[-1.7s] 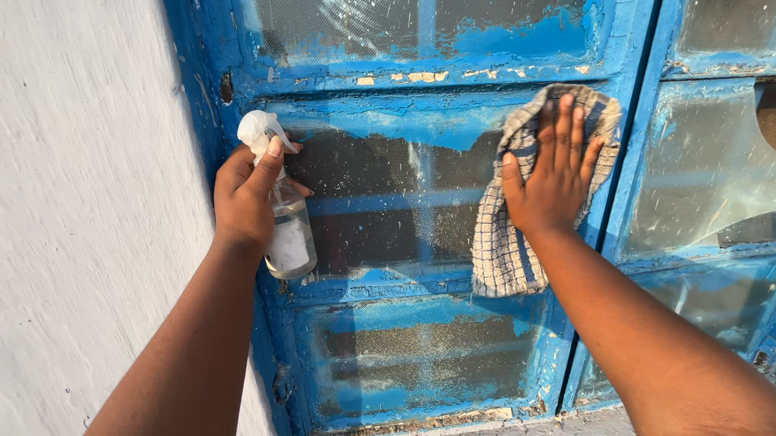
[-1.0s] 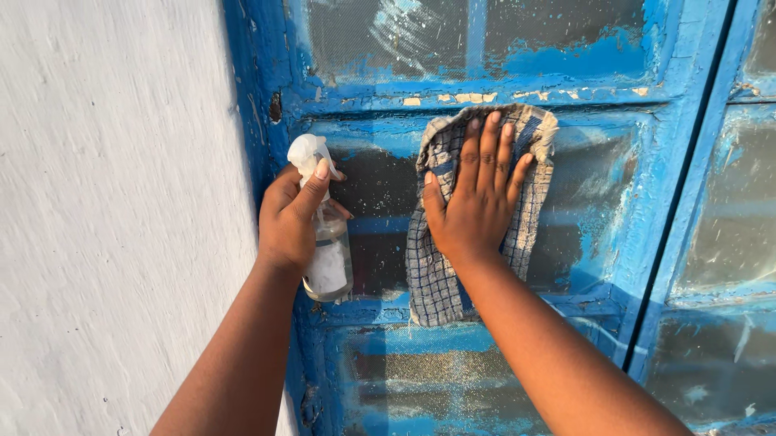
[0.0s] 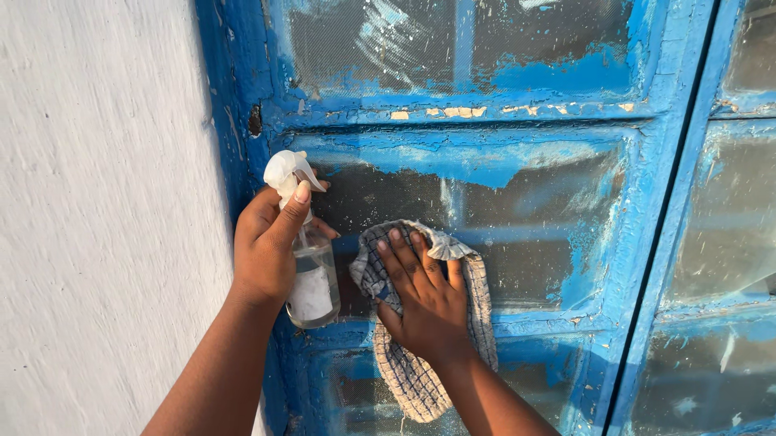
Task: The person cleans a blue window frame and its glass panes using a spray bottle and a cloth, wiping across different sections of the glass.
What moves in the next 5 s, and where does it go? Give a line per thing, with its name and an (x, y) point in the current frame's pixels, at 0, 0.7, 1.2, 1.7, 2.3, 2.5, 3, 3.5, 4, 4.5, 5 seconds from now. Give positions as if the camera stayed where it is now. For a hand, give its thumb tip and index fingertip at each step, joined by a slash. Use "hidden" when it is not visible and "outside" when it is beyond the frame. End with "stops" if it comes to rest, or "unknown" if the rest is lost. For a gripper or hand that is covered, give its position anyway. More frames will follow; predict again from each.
clear spray bottle with white trigger: (306, 247) (307, 249) (306, 249) (307, 252) (308, 254) (308, 254) (310, 251) (308, 253) (306, 255) (305, 257) (324, 227)
blue and white checkered cloth: (424, 315) (541, 279) (420, 286) (464, 230) (600, 231) (600, 235) (589, 296) (536, 235) (401, 250) (520, 282) (651, 201)
left hand: (303, 188)/(321, 186) (309, 194)/(329, 190) (305, 193)/(326, 192) (310, 199)/(325, 196) (309, 197)/(324, 192) (312, 198)/(325, 192) (314, 197)/(327, 198) (315, 196)/(329, 196) (313, 197)/(325, 202) (317, 202)/(331, 200) (333, 162)/(343, 171)
right hand: (381, 301)/(385, 244) (511, 241)/(561, 205) (363, 272)/(360, 211) (405, 218)/(399, 156) (553, 199)/(576, 142) (556, 202)/(588, 148) (547, 264)/(590, 220) (493, 188)/(549, 145) (342, 238)/(360, 167) (473, 268)/(483, 211) (633, 194)/(668, 146)

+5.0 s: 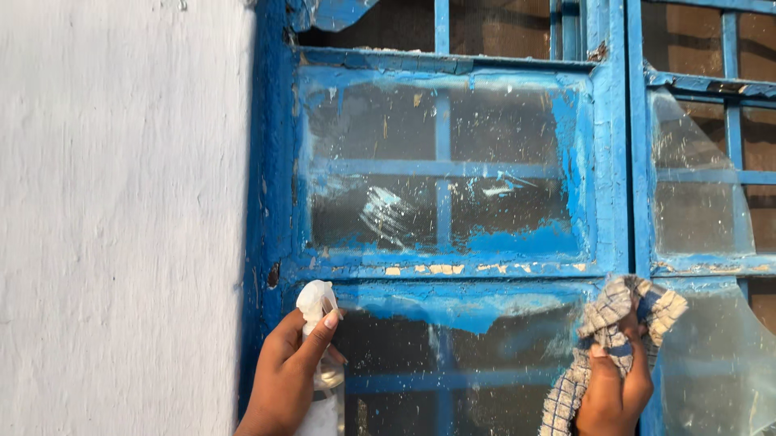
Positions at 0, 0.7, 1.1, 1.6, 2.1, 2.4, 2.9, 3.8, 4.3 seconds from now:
clear spray bottle with white trigger: (320, 373) (362, 247) (317, 227) (304, 237) (298, 245) (301, 246) (304, 248) (301, 256) (313, 284)
blue and white checkered cloth: (610, 354) (519, 231) (516, 235) (449, 240) (403, 214) (434, 188) (567, 207) (388, 227) (467, 256)
left hand: (334, 313)/(341, 317) (376, 199)/(370, 220) (339, 193)/(326, 189) (326, 180)/(329, 197) (321, 183)/(328, 208) (323, 185)/(328, 214) (323, 191)/(328, 213) (328, 197)/(333, 216) (338, 211)/(340, 229)
right hand: (593, 346)/(614, 304) (473, 204)/(498, 159) (472, 207)/(498, 164) (403, 214)/(413, 159) (342, 190)/(341, 134) (383, 155)/(391, 101) (534, 158)/(564, 111) (331, 193)/(342, 142) (432, 214)/(440, 164)

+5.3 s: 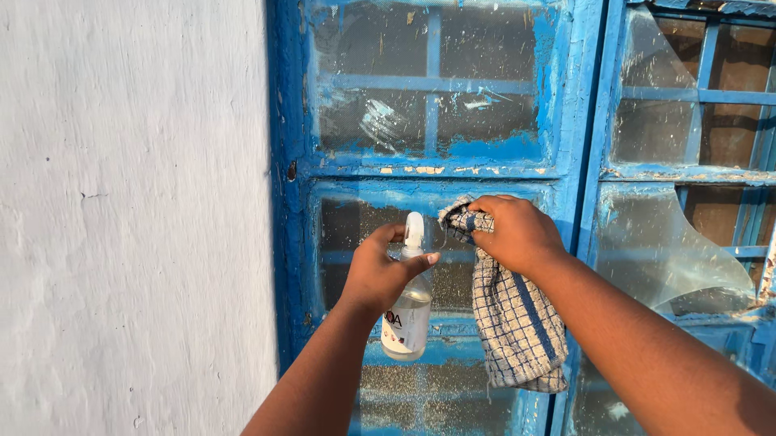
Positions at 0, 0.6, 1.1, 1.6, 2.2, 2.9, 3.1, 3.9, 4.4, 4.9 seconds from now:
clear spray bottle with white trigger: (409, 291) (371, 432) outside outside outside outside stops
blue and white checkered cloth: (509, 297) (441, 433) outside outside outside outside outside hidden hidden hidden
left hand: (437, 261)/(415, 236) (416, 381)/(391, 346) outside/(384, 403) outside/(384, 428) outside/(371, 434) (389, 339)/(371, 310) (388, 286)/(363, 250) (423, 160)/(385, 91) (421, 165)/(381, 94) (431, 182)/(392, 118)
right hand: (474, 236)/(471, 204) (429, 370)/(428, 335) (434, 422)/(436, 391) outside/(436, 429) outside (437, 378)/(430, 349) (441, 320)/(437, 275) (464, 178)/(487, 102) (492, 167)/(524, 96) (517, 177)/(549, 111)

